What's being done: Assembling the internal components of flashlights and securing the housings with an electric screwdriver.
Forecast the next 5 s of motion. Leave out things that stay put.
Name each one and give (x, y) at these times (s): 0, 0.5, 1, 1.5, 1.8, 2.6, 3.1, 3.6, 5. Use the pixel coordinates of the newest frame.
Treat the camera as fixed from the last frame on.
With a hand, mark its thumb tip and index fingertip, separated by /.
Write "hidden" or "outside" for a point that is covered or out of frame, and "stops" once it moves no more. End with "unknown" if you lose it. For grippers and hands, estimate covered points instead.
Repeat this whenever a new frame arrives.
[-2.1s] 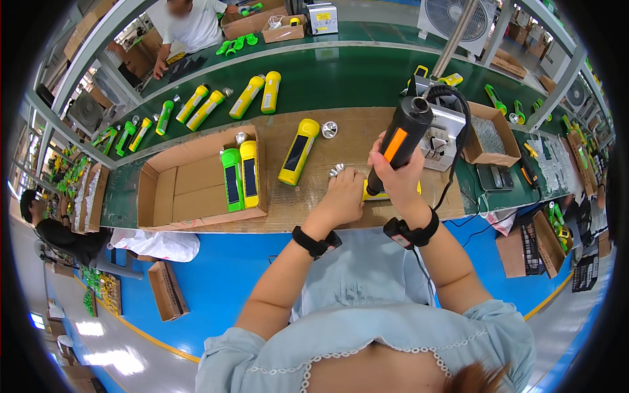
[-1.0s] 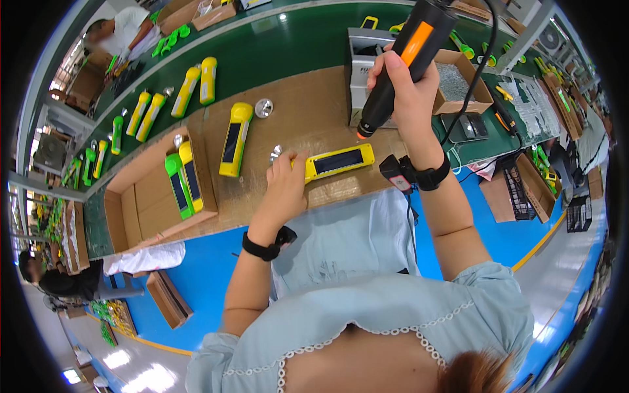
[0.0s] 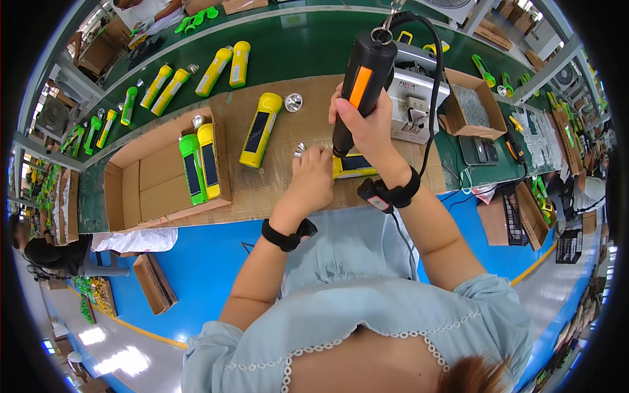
black and orange electric screwdriver: (361, 91) (450, 99) (478, 130) (477, 148) (469, 146) (465, 128) (474, 81) (466, 119) (485, 111)
yellow solar flashlight: (348, 165) (342, 155) (378, 34) stops
yellow solar flashlight: (259, 130) (259, 130) (259, 130) (259, 130) (259, 130) (259, 130) (266, 125) (340, 162) (343, 164)
pair of green and yellow flashlights: (227, 68) (227, 68) (227, 68) (232, 57) (240, 1) (170, 163) (170, 173) stops
left hand: (328, 182)/(330, 152) (324, 194)/(312, 172) (308, 68)/(282, 63) (242, 62)/(232, 65) (210, 12)/(237, 17) (187, 169)/(178, 178) (284, 155)/(276, 131) (357, 177)/(354, 151) (365, 175)/(350, 156)
right hand: (336, 101)/(342, 87) (444, 102)/(431, 72) (465, 131)/(467, 110) (465, 147)/(471, 128) (451, 149)/(460, 129) (445, 125)/(456, 109) (462, 67)/(467, 66) (457, 119)/(452, 97) (471, 97)/(481, 87)

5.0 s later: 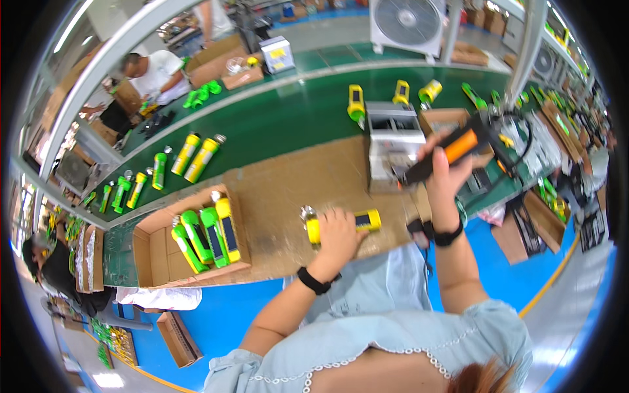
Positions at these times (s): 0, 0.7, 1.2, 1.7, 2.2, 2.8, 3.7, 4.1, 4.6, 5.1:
black and orange electric screwdriver: (449, 154) (427, 143) (400, 157) (395, 165) (439, 126) (412, 164) (366, 189) (348, 186) (348, 183) (440, 126)
left hand: (364, 231)/(348, 217) (378, 230)/(372, 211) (378, 230)/(369, 211) (378, 229)/(369, 212) (339, 231)/(329, 212) (337, 238)/(327, 218) (335, 236)/(328, 216) (334, 235)/(328, 218) (333, 238)/(327, 218) (330, 239)/(325, 219)
right hand: (432, 146)/(443, 132) (408, 139)/(413, 136) (375, 164)/(387, 154) (371, 175)/(381, 162) (426, 117)/(431, 111) (403, 163)/(395, 150) (348, 195)/(353, 172) (324, 203)/(330, 181) (327, 196)/(334, 174) (424, 117)/(435, 114)

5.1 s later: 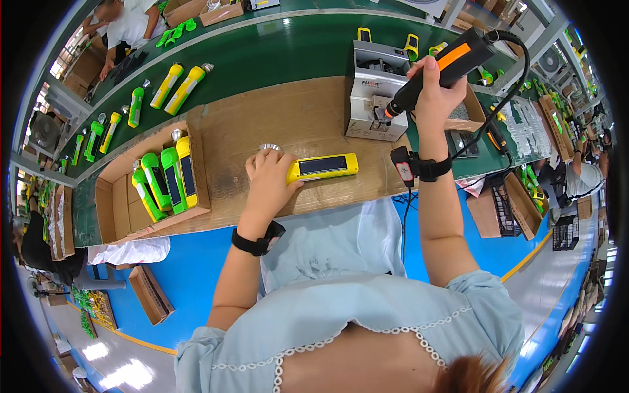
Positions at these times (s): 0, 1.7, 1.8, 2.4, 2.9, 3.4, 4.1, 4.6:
black and orange electric screwdriver: (439, 71) (309, 97) (309, 97) (420, 109) (402, 109) (447, 90) (420, 87) (417, 124)
yellow solar flashlight: (316, 168) (303, 171) (304, 171) (318, 50) stops
yellow solar flashlight: (187, 171) (187, 171) (187, 171) (187, 171) (184, 165) (253, 142) (302, 172) (309, 166)
left hand: (299, 182)/(294, 160) (300, 185)/(292, 158) (299, 186)/(292, 159) (291, 77)/(264, 71) (192, 175)/(180, 175) (252, 157)/(239, 139) (285, 163)/(306, 147) (317, 181)/(310, 156)
right hand: (422, 57)/(435, 58) (285, 106)/(289, 95) (285, 109)/(290, 97) (413, 114)/(411, 86) (377, 116)/(389, 91) (430, 77)/(439, 73) (410, 76)/(407, 70) (406, 130)/(401, 103)

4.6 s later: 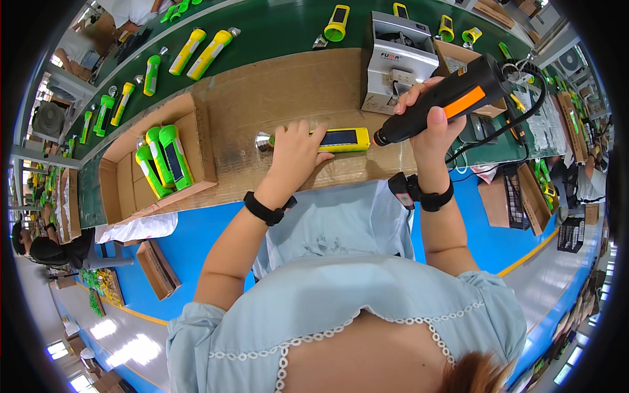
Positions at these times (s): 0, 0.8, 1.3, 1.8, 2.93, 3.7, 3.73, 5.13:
black and orange electric screwdriver: (442, 103) (408, 112) (473, 95) (456, 47) (407, 87) (468, 60) (466, 59) (420, 79)
yellow solar flashlight: (322, 140) (324, 141) (329, 142) (329, 142) (331, 144) (329, 147) (329, 146) (347, 138)
left hand: (330, 156)/(323, 129) (338, 158)/(328, 128) (342, 152)/(333, 128) (368, 153)/(363, 128) (377, 153)/(365, 129) (305, 159)/(301, 134) (301, 162)/(297, 136) (339, 151)/(332, 127)
right hand: (432, 109)/(425, 80) (390, 121)/(398, 96) (469, 88)/(471, 66) (442, 34)/(446, 34) (396, 87)/(397, 73) (451, 45)/(461, 49) (449, 46)/(458, 50) (408, 74)/(401, 56)

